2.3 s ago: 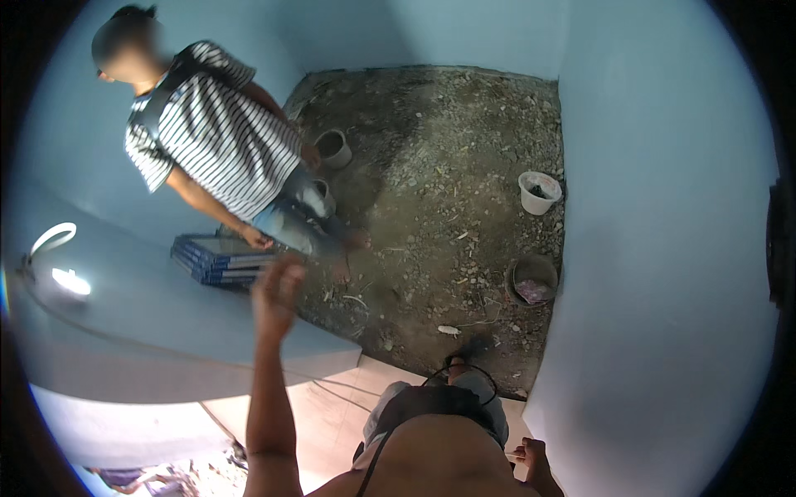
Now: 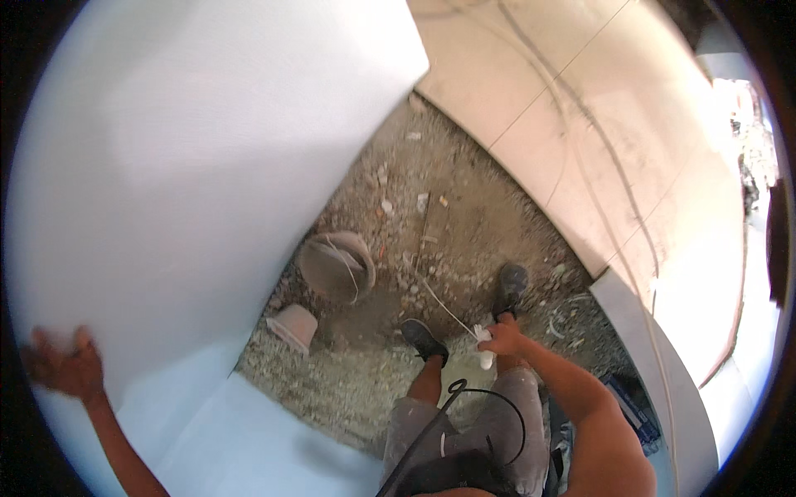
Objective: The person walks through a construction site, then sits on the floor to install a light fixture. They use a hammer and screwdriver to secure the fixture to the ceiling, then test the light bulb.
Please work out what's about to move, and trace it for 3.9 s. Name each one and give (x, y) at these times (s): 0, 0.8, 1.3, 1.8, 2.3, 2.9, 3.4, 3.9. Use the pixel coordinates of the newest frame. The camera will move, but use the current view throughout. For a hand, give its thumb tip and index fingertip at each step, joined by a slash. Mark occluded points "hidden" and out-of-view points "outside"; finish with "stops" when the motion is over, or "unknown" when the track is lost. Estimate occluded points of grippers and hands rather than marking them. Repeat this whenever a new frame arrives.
spool of white string: (484, 348) outside hidden hidden hidden hidden hidden hidden
thin metal rod: (425, 224) hidden hidden hidden (691, 262) (735, 88) hidden hidden
left hand: (78, 320)/(39, 324) (370, 474)/(357, 442) unknown
right hand: (479, 344)/(487, 334) (372, 480)/(371, 441) (459, 304)/(464, 286) (657, 226)/(653, 218) (698, 290)/(693, 294) unknown

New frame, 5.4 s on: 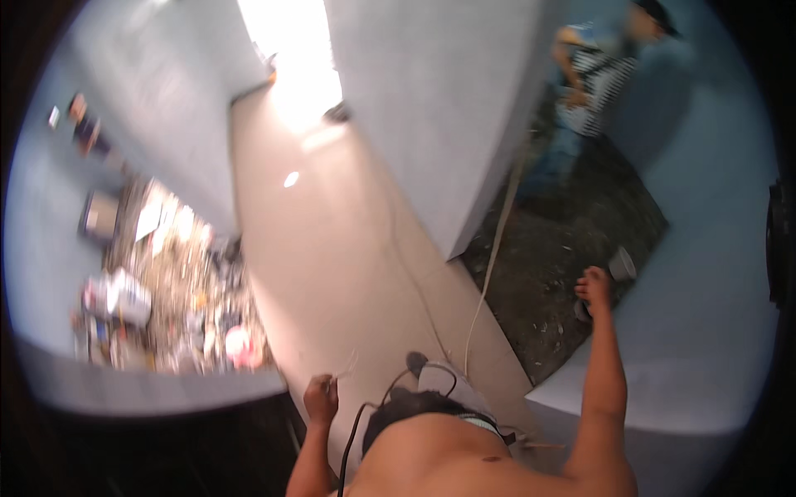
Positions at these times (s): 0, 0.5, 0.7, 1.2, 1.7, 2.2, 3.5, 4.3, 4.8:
spool of white string: (331, 384) (353, 481) (357, 494) outside outside outside (393, 473) (416, 467) outside
thin metal rod: hidden (349, 476) (352, 492) outside outside outside (393, 471) (413, 470) outside
left hand: (333, 382)/(330, 381) (352, 473)/(349, 475) (352, 485)/(353, 488) outside outside outside (389, 473)/(392, 468) (413, 472)/(416, 469) outside
right hand: (587, 271)/(585, 270) (413, 342)/(417, 341) (346, 338)/(351, 338) (306, 396)/(311, 391) (245, 448)/(249, 447) (248, 453)/(249, 450) (310, 442)/(302, 442) outside outside

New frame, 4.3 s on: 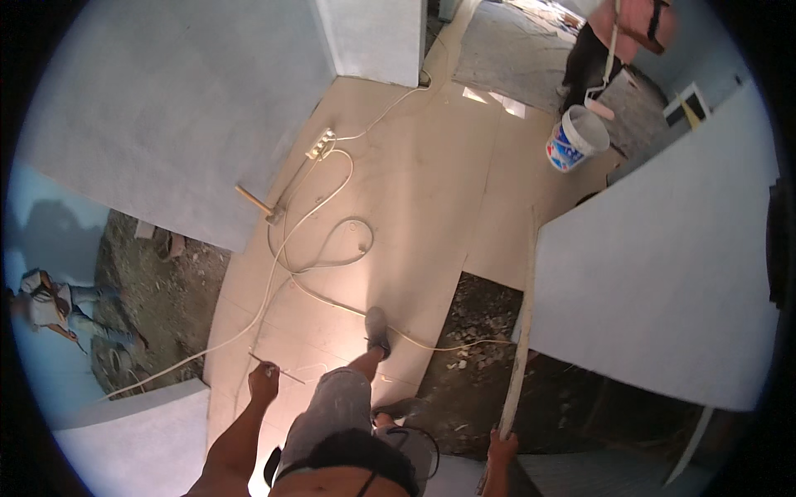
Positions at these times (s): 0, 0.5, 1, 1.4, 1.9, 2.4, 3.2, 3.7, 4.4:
spool of white string: (269, 370) (280, 278) hidden hidden hidden hidden (460, 273) (476, 244) (494, 453)
thin metal rod: (276, 369) (285, 276) (311, 266) (317, 236) (356, 204) (418, 181) (455, 274) (469, 250) (481, 459)
long wooden stick: (522, 342) (504, 201) (454, 26) outside outside (321, 2) (341, 107) stops
rusty metal hammer: hidden hidden hidden hidden hidden (128, 260) (128, 260) (158, 275) (284, 324)
left hand: (277, 368)/(274, 366) (285, 274)/(282, 276) (309, 265)/(306, 268) (315, 237)/(315, 241) (355, 207)/(356, 210) (416, 181)/(420, 187) (453, 273)/(457, 276) (468, 253)/(472, 252) (477, 459)/(481, 457)
right hand: (495, 428)/(504, 433) (561, 289)/(583, 289) outside outside outside outside (146, 213)/(130, 232) (149, 277)/(150, 274) (295, 321)/(292, 312)

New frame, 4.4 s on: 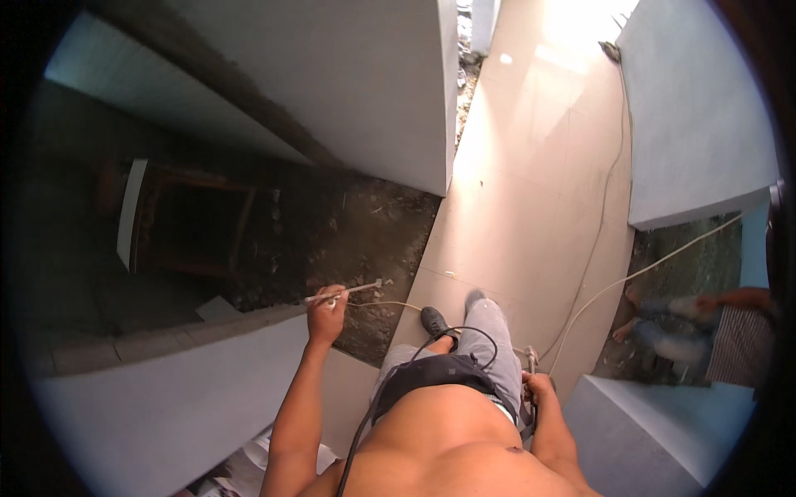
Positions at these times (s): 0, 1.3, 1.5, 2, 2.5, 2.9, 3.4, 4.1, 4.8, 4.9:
spool of white string: (331, 302) hidden hidden hidden (419, 262) (423, 258) (427, 252) (419, 268) (423, 252) (425, 248)
thin metal rod: (342, 292) (372, 193) (372, 211) (401, 240) (421, 262) (437, 249) (427, 258) (418, 273) (424, 298) (416, 313)
rusty metal hammer: (532, 370) (353, 307) (355, 304) (373, 302) (416, 303) (399, 296) (408, 292) (364, 333) hidden hidden
left hand: (346, 295)/(343, 292) (372, 202)/(375, 201) (369, 218)/(375, 218) (399, 245)/(401, 246) (416, 265)/(419, 265) (431, 251)/(436, 251) (422, 259)/(427, 258) (413, 274)/(418, 274) (449, 244)/(438, 266) (451, 235)/(441, 259)
right hand: (522, 373)/(524, 381) (342, 303)/(339, 304) (340, 299)/(339, 302) (362, 299)/(363, 299) (406, 300)/(414, 301) (387, 292)/(390, 298) (397, 290)/(399, 290) (361, 322)/(361, 326) (402, 297)/(405, 297) (401, 307)/(404, 307)

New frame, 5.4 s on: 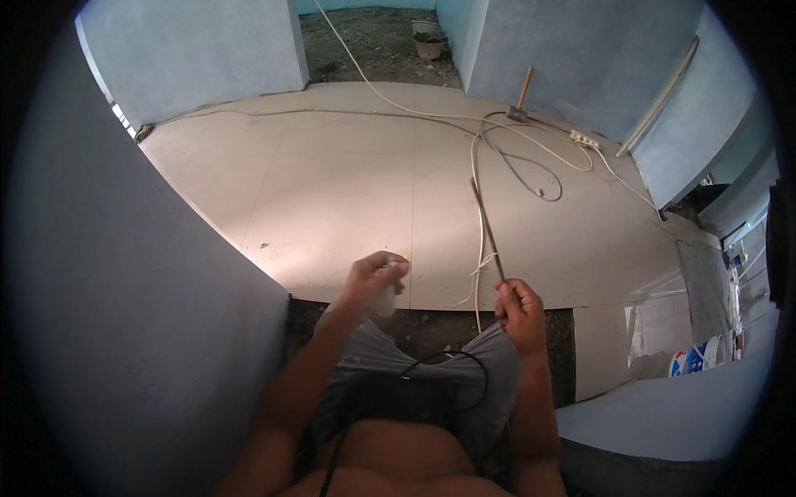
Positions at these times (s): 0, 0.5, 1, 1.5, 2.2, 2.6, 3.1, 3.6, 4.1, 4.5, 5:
spool of white string: (384, 296) (426, 293) (420, 291) (419, 333) (410, 282) (350, 246) (302, 269) (321, 261) (436, 220) (419, 249) (303, 257)
thin metal rod: (493, 246) (451, 259) (438, 264) (460, 277) (443, 234) (471, 231) (613, 156) (687, 158) (491, 230) (478, 228) (626, 178)
left hand: (405, 269)/(406, 266) (451, 290)/(437, 280) (439, 287)/(429, 284) (439, 324)/(436, 327) (404, 264)/(411, 244) (333, 227)/(344, 218) (283, 260)/(292, 262) (304, 249)/(313, 257) (412, 200)/(422, 218) (390, 223)/(401, 242) (285, 246)/(296, 257)
right hand: (507, 287)/(497, 292) (471, 305)/(468, 309) (463, 308)/(462, 309) (476, 299)/(479, 294) (426, 302)/(426, 277) (455, 282)/(456, 286) (611, 186)/(613, 193) (680, 171)/(679, 176) (477, 245)/(455, 240) (455, 252)/(449, 254) (623, 191)/(625, 200)

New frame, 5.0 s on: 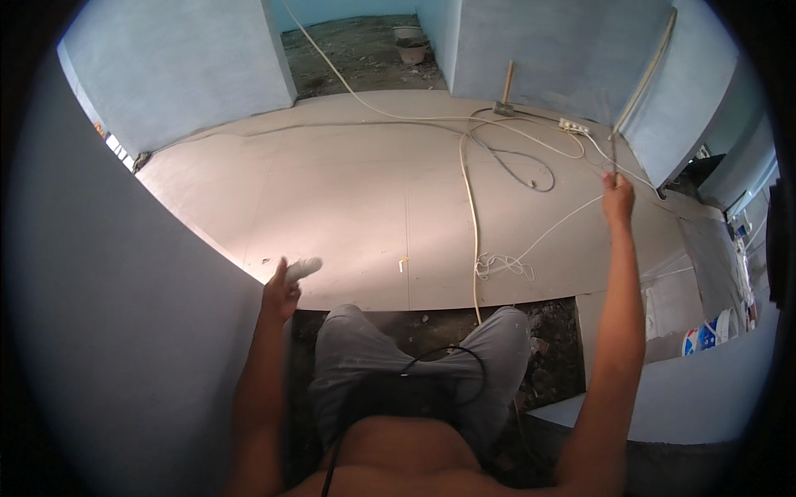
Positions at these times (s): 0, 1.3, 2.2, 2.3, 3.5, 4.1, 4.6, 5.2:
spool of white string: (302, 268) (368, 277) (304, 285) (303, 288) (305, 321) (298, 338) (355, 269) (320, 249)
thin metal rod: (613, 159) (476, 218) (572, 196) (582, 193) (675, 173) (663, 146) (478, 225) (497, 229)
left hand: (284, 259)/(295, 268) (342, 279)/(356, 272) (284, 282)/(303, 272) (281, 284)/(300, 277) (307, 327)/(299, 325) (311, 335)/(298, 333) (333, 248)/(360, 262) (299, 238)/(331, 243)
right hand: (610, 173)/(614, 181) (463, 245)/(462, 253) (556, 184)/(554, 190) (569, 182)/(568, 187) (668, 155)/(667, 171) (656, 137)/(652, 149) (466, 222)/(447, 221) (484, 236)/(477, 247)

